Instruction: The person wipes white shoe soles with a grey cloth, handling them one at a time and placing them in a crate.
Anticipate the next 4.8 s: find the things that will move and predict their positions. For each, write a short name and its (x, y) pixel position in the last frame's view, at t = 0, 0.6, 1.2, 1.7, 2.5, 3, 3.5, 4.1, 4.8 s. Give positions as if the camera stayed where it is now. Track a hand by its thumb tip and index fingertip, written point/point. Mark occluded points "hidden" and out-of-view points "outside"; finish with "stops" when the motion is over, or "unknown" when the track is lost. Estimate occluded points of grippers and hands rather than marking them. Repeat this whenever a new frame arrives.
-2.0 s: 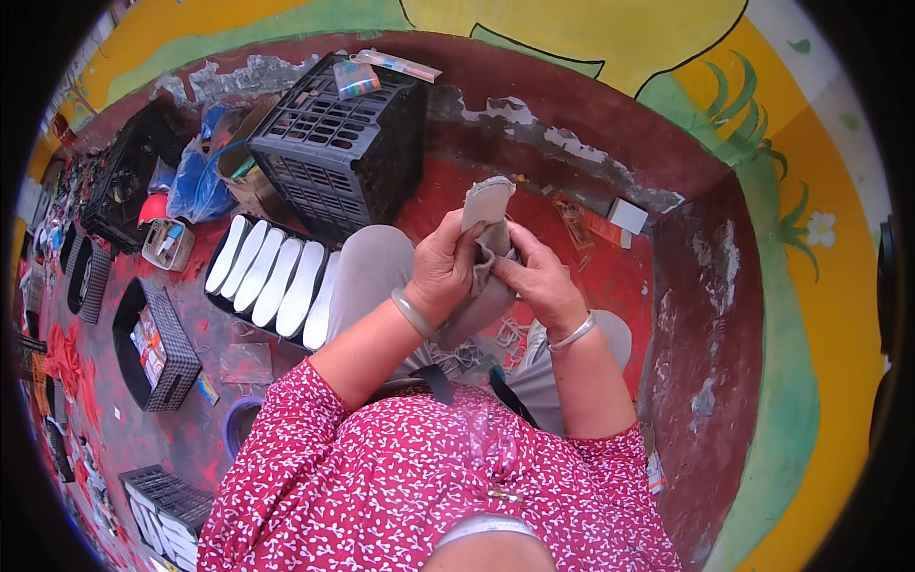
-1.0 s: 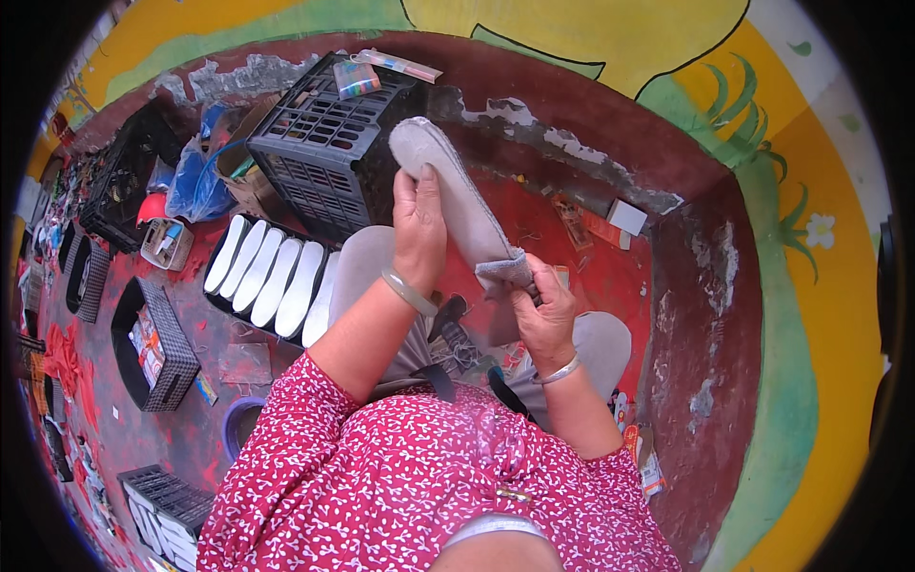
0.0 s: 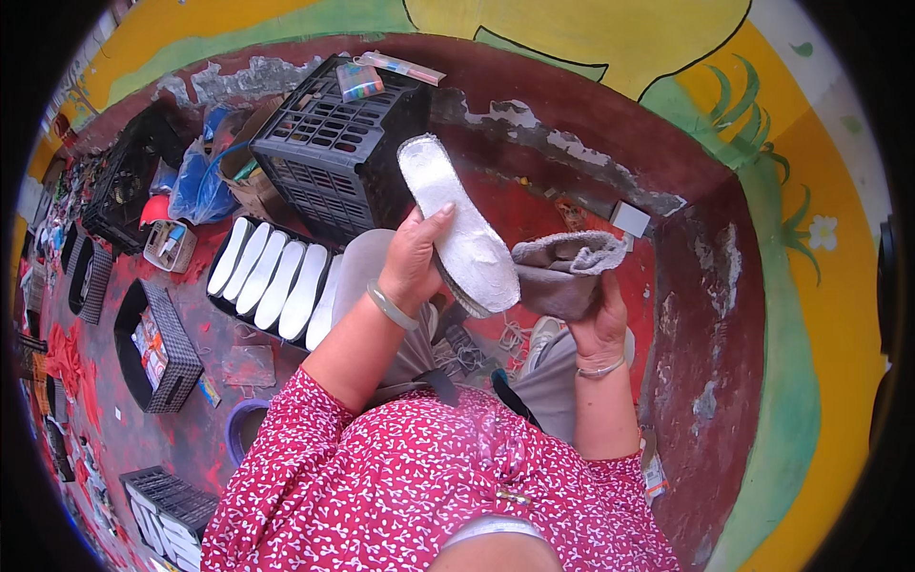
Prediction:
grey cloth: (566, 270) (501, 295) (557, 267) (614, 241) (499, 255) (484, 308) (536, 245) (494, 297) (503, 322)
stack of white shoe soles: (457, 226) (477, 239) (529, 295) (528, 315) (489, 279) (454, 239) (457, 236) (433, 209) (405, 209)
left hand: (450, 206)/(457, 194) (474, 230)/(485, 221) (535, 298)/(546, 288) (536, 311)/(544, 302) (496, 252)/(504, 239) (443, 209)/(452, 200) (450, 212)/(461, 205) (416, 185)/(431, 172) (379, 187)/(401, 168)
right hand: (612, 265)/(582, 244) (505, 296)/(516, 257) (568, 261)/(589, 228) (638, 223)/(638, 212) (507, 274)/(507, 242) (499, 325)/(482, 295) (544, 257)/(544, 222) (509, 319)/(491, 296) (521, 312)/(502, 306)

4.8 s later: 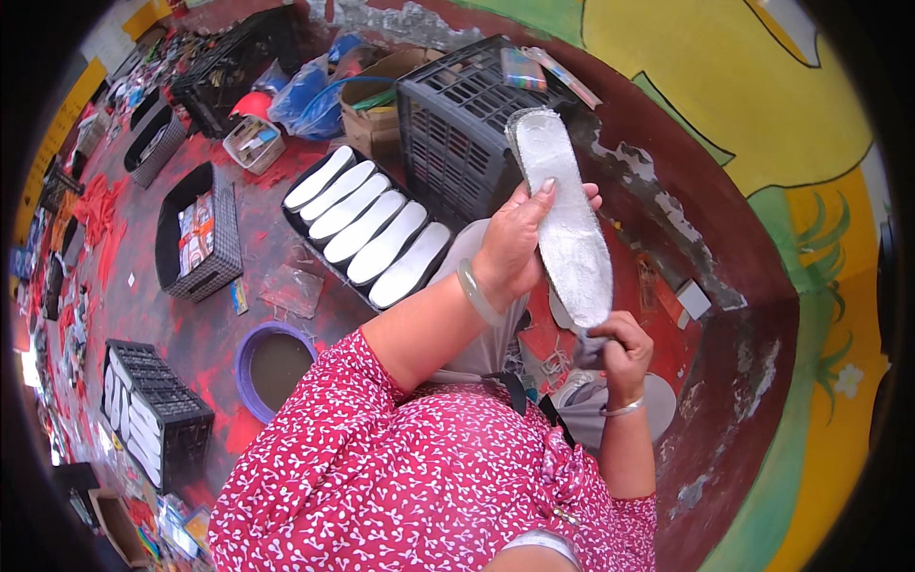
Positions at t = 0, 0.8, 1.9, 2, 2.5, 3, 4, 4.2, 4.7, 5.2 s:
grey cloth: (592, 349) (519, 294) (500, 239) (500, 238) (497, 239) (493, 240) (495, 244) (495, 244) (496, 243) (480, 249)
stack of white shoe soles: (563, 214) (477, 238) (475, 210) (474, 210) (472, 211) (468, 210) (469, 212) (469, 211) (469, 209) (458, 217)
thin bunch of white shoe soles: (365, 226) (365, 226) (372, 223) (372, 225) (370, 223) (355, 211) (351, 225) (362, 227) (397, 253) (391, 250)
left hand: (551, 184)/(572, 176) (466, 216)/(490, 207) (378, 231)/(369, 220) (374, 231)/(369, 221) (372, 229)/(367, 221) (368, 230)/(362, 210) (337, 215)/(359, 207) (348, 216)/(369, 209) (410, 262)/(399, 247) (437, 203)/(446, 207)
right hand: (611, 346)/(597, 334) (497, 240)/(495, 247) (498, 200)/(497, 215) (497, 201)/(496, 214) (494, 201)/(492, 214) (490, 201)/(488, 215) (491, 202)/(490, 217) (492, 202)/(490, 216) (494, 202)/(491, 213) (474, 209)/(469, 215)

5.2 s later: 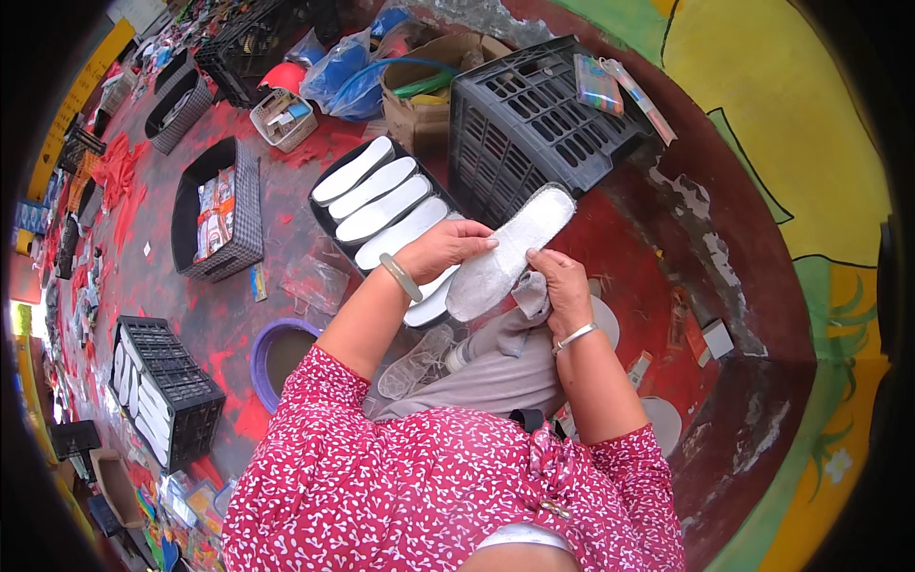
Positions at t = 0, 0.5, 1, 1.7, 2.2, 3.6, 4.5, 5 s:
stack of white shoe soles: (510, 253) (436, 231) (404, 222) (406, 233) stops
left hand: (490, 239)/(498, 240) (422, 221)/(425, 223) (403, 235)/(404, 231) (344, 225)/(343, 225) (399, 249)/(389, 228) (419, 231)/(410, 219) (369, 256)/(362, 244) (420, 255)/(420, 244)

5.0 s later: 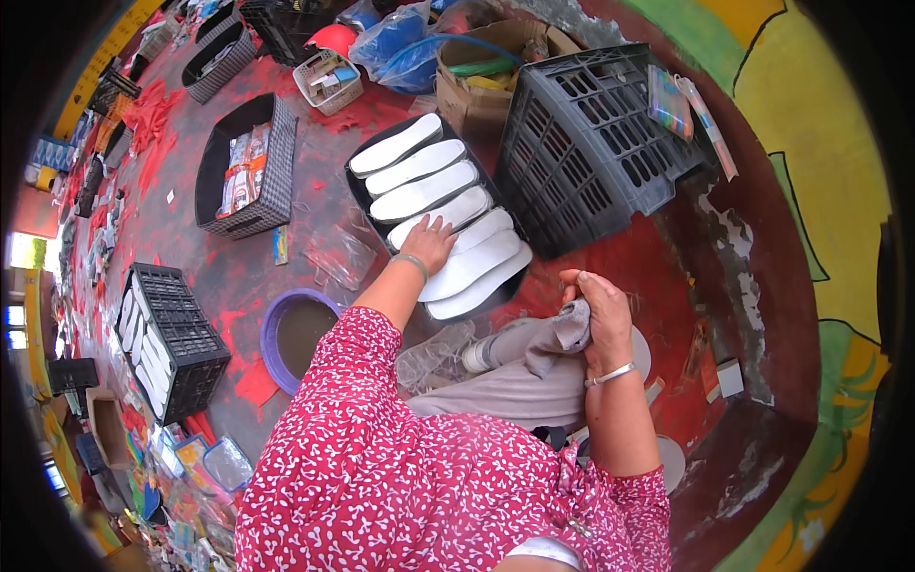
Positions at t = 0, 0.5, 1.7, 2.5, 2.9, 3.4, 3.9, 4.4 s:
thin bunch of white shoe soles: (472, 265) (469, 264) (441, 209) stops
left hand: (452, 244)/(453, 231) (465, 248)/(454, 222) (439, 230)/(428, 204) (439, 231)/(429, 205) (440, 235)/(434, 205) (413, 202)/(405, 189) (427, 246)/(430, 225) (454, 246)/(445, 227)

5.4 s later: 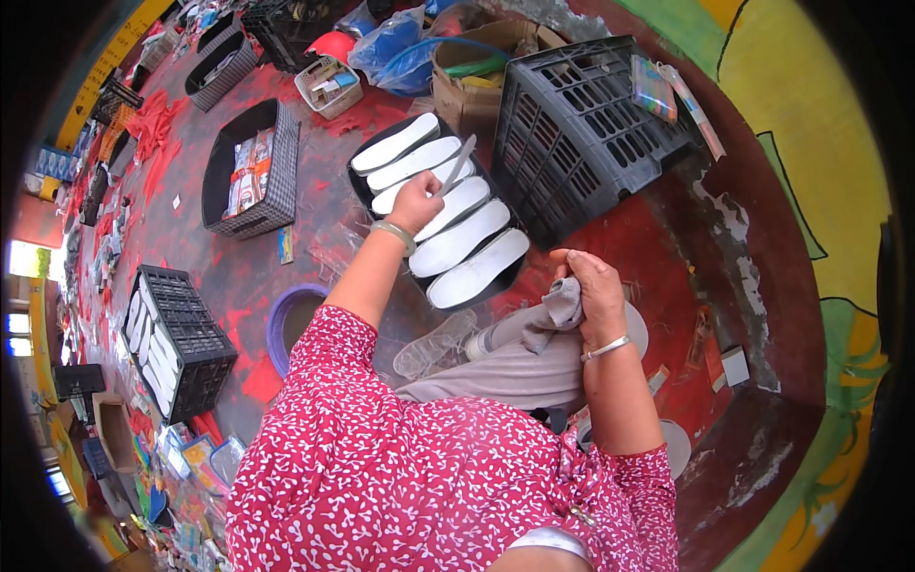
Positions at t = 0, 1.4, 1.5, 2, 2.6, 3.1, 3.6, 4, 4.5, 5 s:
white shoe sole: (445, 182) (442, 209) (442, 209) hidden hidden hidden hidden hidden hidden hidden
white sole with brown underside: hidden (466, 242) (458, 223) (444, 211) (444, 214) (446, 206) (493, 215) (552, 261) (547, 257) (544, 256)
left hand: (438, 199)/(434, 196) (453, 247)/(445, 242) (442, 231)/(434, 226) (435, 225)/(431, 227) (418, 237)/(409, 217) (415, 224)/(412, 210) (458, 237)/(462, 223) (509, 300)/(525, 288) (452, 224)/(438, 204) (445, 219)/(439, 205)

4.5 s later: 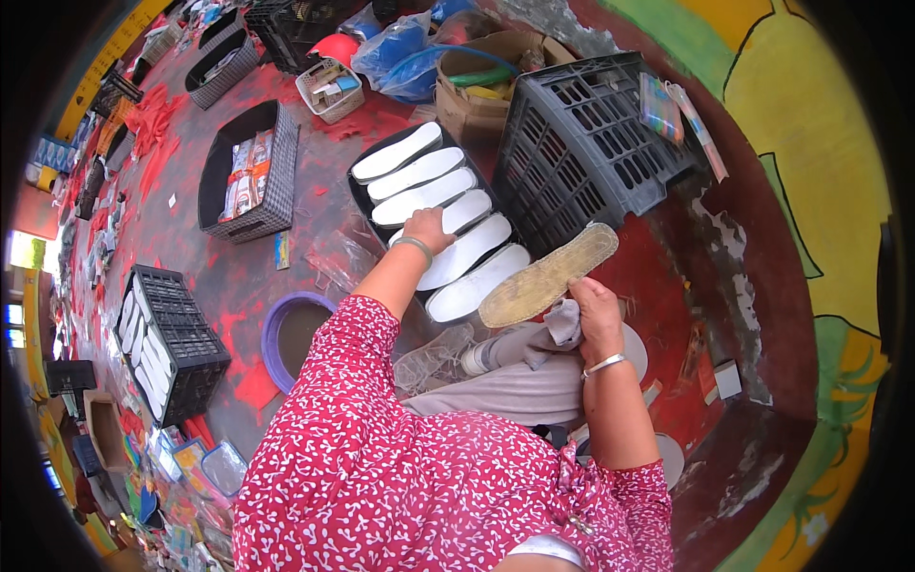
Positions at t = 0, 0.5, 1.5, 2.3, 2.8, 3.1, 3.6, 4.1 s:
grey cloth: (562, 326) (560, 324) (547, 330) (546, 338) (557, 327) stops
white sole with brown underside: (549, 276) (546, 276) (533, 285) (538, 298) hidden hidden hidden hidden
stack of white shoe soles: (443, 220) (446, 218) (498, 254) (543, 305) (518, 332) (522, 338) (440, 221) (445, 219)
left hand: (451, 237)/(438, 216) (444, 231)/(438, 217) (487, 244)/(501, 247) (547, 292)/(554, 287) (500, 327)/(527, 327) (505, 325)/(534, 329) (452, 229)/(448, 210) (443, 232)/(437, 212)
right hand: (572, 278)/(562, 287) (569, 278)/(560, 289) (555, 283)/(543, 288) (552, 296)/(547, 281) (575, 280)/(563, 268) (581, 279)/(573, 278) (583, 278)/(578, 265) (576, 274)/(569, 263)

